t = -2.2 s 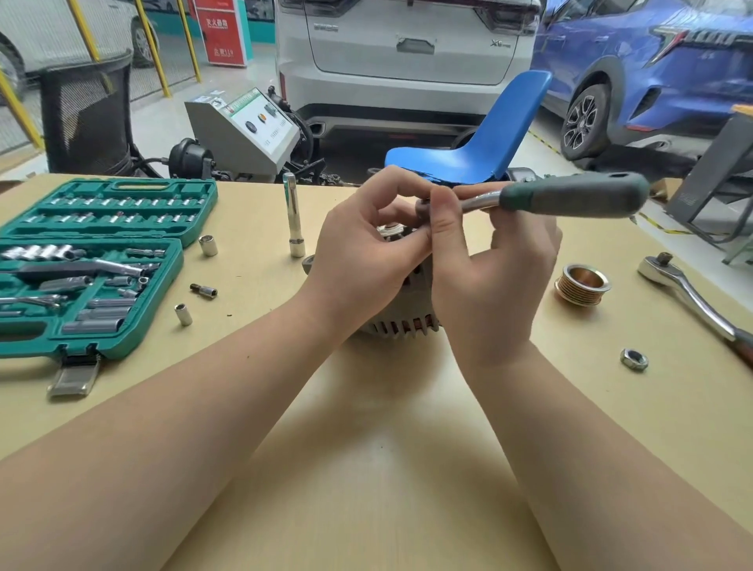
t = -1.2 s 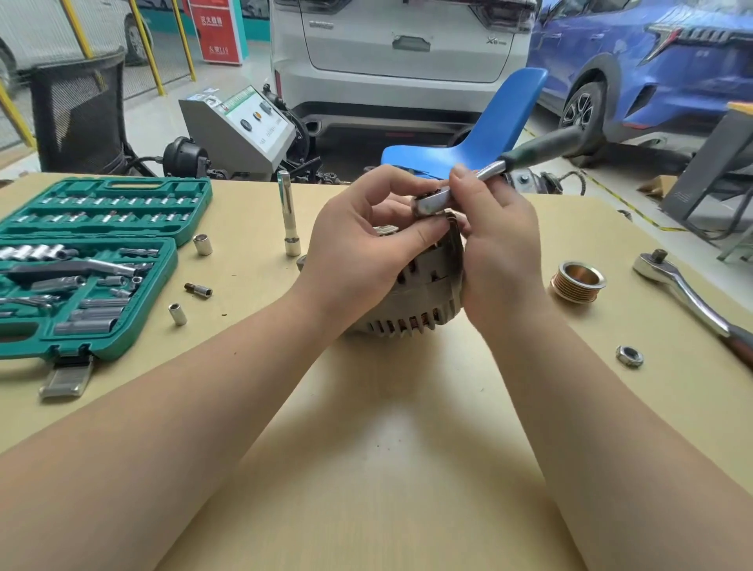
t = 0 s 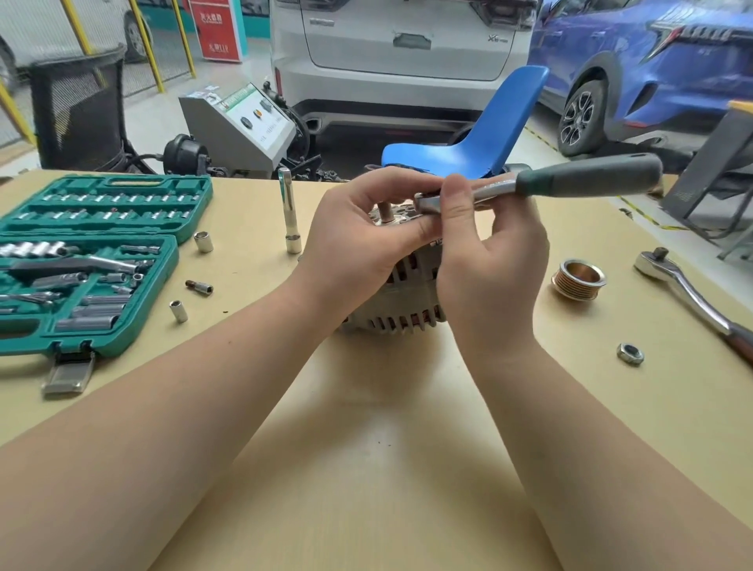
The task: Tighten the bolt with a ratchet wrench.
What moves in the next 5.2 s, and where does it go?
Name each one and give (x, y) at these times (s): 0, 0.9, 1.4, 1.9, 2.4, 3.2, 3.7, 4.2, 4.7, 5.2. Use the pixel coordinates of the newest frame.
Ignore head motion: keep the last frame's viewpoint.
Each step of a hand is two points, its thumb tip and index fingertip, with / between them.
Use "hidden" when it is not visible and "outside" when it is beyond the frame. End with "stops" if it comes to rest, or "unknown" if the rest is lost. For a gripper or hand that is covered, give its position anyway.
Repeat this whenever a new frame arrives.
small ratchet wrench with dark green handle: (524, 182) (494, 169) (517, 170) (523, 165) (524, 174) (506, 172) (508, 170) (521, 169) (513, 186) (530, 188)
left hand: (438, 221)/(435, 192) (439, 221)/(434, 191) (432, 220)/(434, 187) (436, 220)/(430, 185) (437, 218)/(436, 187) (436, 215)/(433, 185) (441, 219)/(436, 190) (447, 222)/(436, 204) (444, 223)/(433, 208) (451, 222)/(420, 180)
right hand: (460, 176)/(451, 192) (454, 174)/(425, 191) (467, 166)/(453, 179) (464, 166)/(450, 181) (460, 168)/(450, 181) (462, 168)/(436, 181) (467, 168)/(441, 179) (466, 171)/(450, 187) (446, 180)/(441, 191) (461, 183)/(453, 192)

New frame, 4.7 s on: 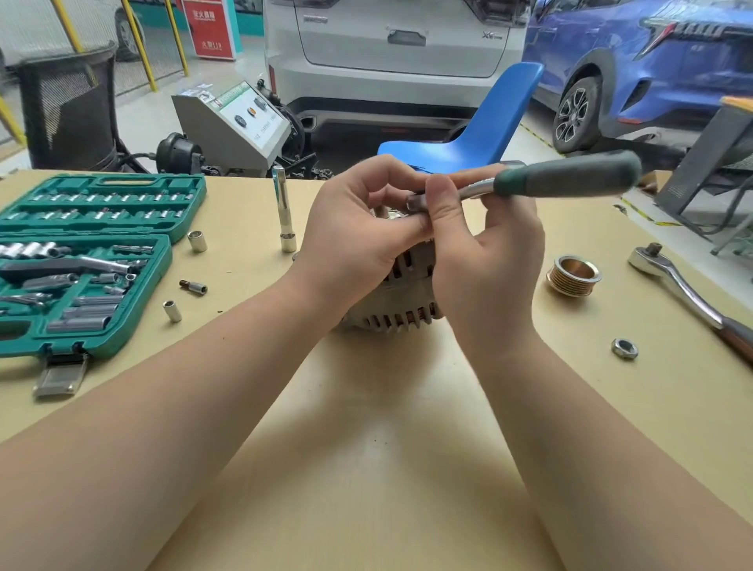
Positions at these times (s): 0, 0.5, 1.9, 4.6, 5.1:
small ratchet wrench with dark green handle: (506, 182) (523, 184) (500, 162) (475, 224) (341, 238)
left hand: (438, 220)/(427, 205) (445, 219)/(414, 177) (438, 224)/(413, 186) (580, 267)/(492, 241) (331, 303)/(394, 234)
right hand: (440, 177)/(435, 188) (454, 180)/(446, 189) (455, 167)/(432, 185) unknown

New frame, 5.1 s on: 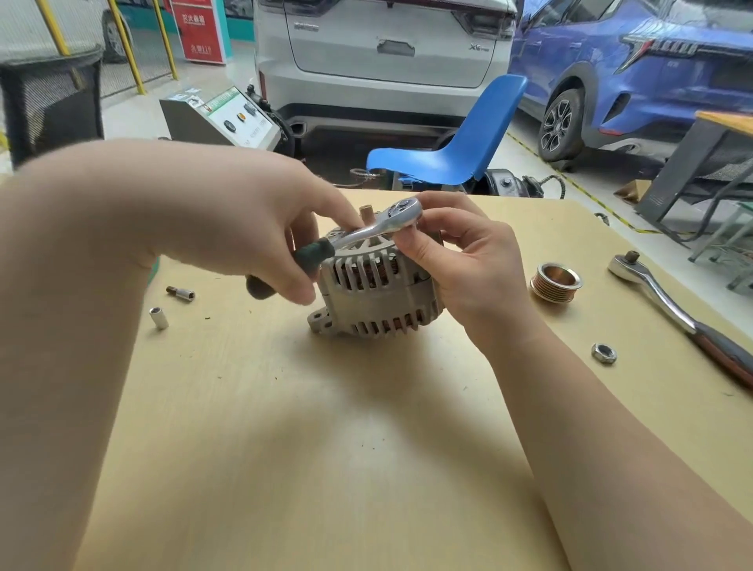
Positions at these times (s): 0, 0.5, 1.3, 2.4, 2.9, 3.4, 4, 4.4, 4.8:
small ratchet wrench with dark green handle: (329, 246) (331, 234) (334, 222) (360, 248) (347, 222) (361, 227) (368, 242) (347, 234) (365, 251)
left hand: (320, 310)/(382, 242) (348, 250)/(383, 232) (360, 222)/(400, 199) (401, 224)/(393, 238) (367, 230)/(396, 203) (379, 224)/(395, 223) (384, 221)/(379, 229) (376, 237)/(402, 218) (409, 237)/(440, 193)
right hand: (398, 227)/(397, 222) (414, 228)/(399, 226) (413, 228)/(404, 222) (418, 225)/(396, 220) (414, 231)/(402, 227) (413, 229)/(406, 225) (420, 225)/(406, 224) stops

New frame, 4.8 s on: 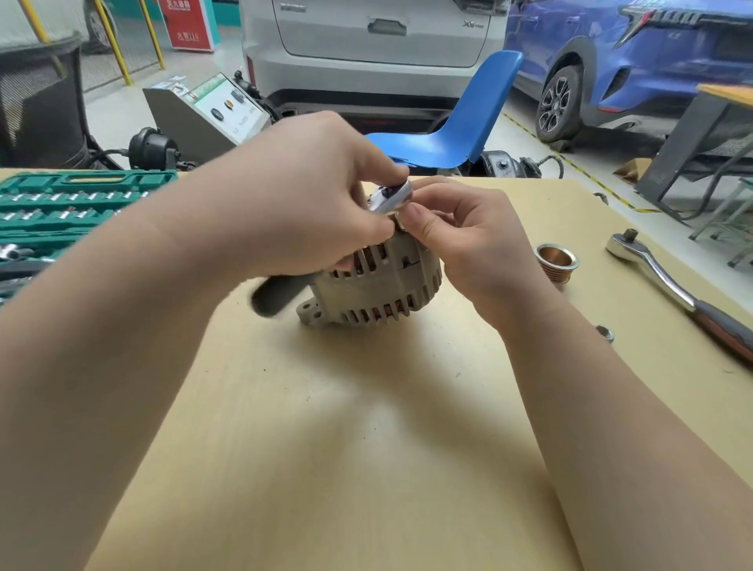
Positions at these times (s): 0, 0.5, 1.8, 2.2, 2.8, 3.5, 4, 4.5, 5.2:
small ratchet wrench with dark green handle: (347, 235) (347, 244) (425, 263) (502, 189) (441, 163) (442, 162) (483, 169) (439, 160) (477, 182)
left hand: (392, 219)/(424, 171) (408, 224)/(415, 183) (431, 205)/(404, 202) (397, 206)/(396, 211) (412, 222)/(405, 209) (411, 219)/(407, 209) (409, 220)/(406, 211) (412, 221)/(409, 211) (411, 214)/(404, 202)
right hand: (407, 207)/(390, 204) (398, 210)/(388, 210) (374, 240)/(393, 170) (416, 201)/(405, 207) (396, 199)/(393, 184) (391, 203)/(414, 197) (389, 211)/(421, 196) (390, 210)/(404, 191) (381, 212)/(423, 188)

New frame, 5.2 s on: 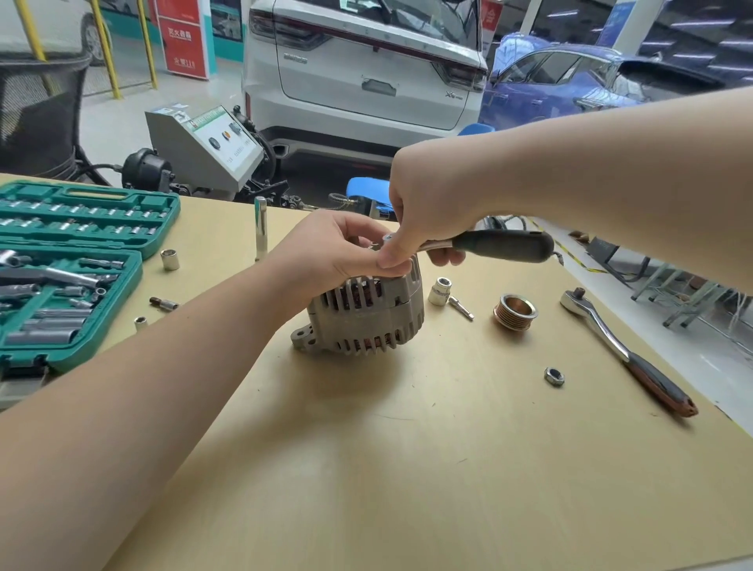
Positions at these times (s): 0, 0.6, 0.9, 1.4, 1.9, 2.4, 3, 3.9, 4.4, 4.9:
small ratchet wrench with dark green handle: (461, 243) (456, 245) (431, 224) (422, 221) (432, 224) (430, 224) (463, 226) (425, 226) (457, 228) (458, 227)
right hand: (382, 258)/(418, 242) (374, 256)/(414, 241) (387, 260)/(400, 244) (392, 262)/(404, 246) (390, 264)/(402, 247) (393, 254)/(395, 249) (392, 259)/(408, 247) stops

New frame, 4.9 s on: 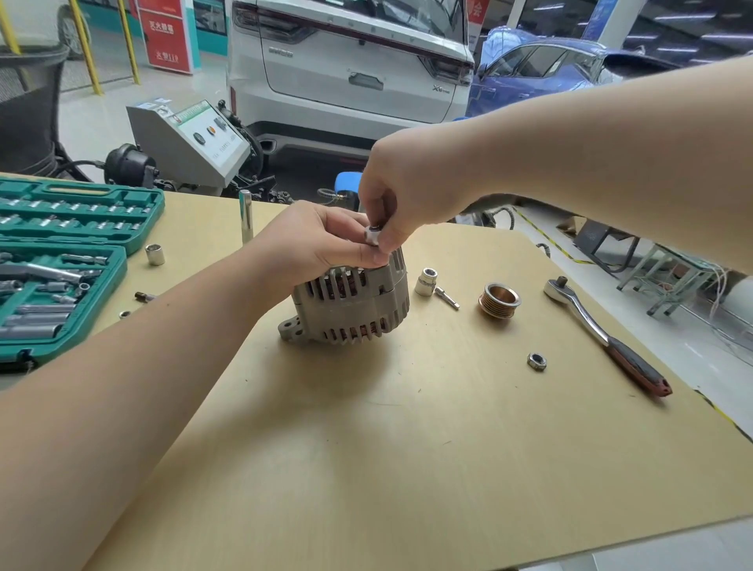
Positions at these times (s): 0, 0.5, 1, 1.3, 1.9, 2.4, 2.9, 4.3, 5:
small ratchet wrench with dark green handle: (439, 215) (416, 212) (408, 214) (442, 228) (406, 215) (403, 215) (406, 215) (413, 216) (415, 216)
left hand: (384, 258)/(383, 247) (384, 259)/(381, 249) (385, 259)/(384, 250) (384, 259)/(384, 247) (387, 259)/(385, 249) (391, 257)/(384, 248) (393, 259)/(381, 250) (367, 286)/(364, 218) (367, 287)/(357, 239)
right hand: (372, 248)/(386, 236) (376, 248)/(382, 238) (376, 251)/(383, 236) (357, 246)/(393, 232) (372, 251)/(384, 235) (373, 253)/(383, 234) (374, 252)/(380, 236) (359, 244)/(370, 233) (364, 241)/(382, 232)

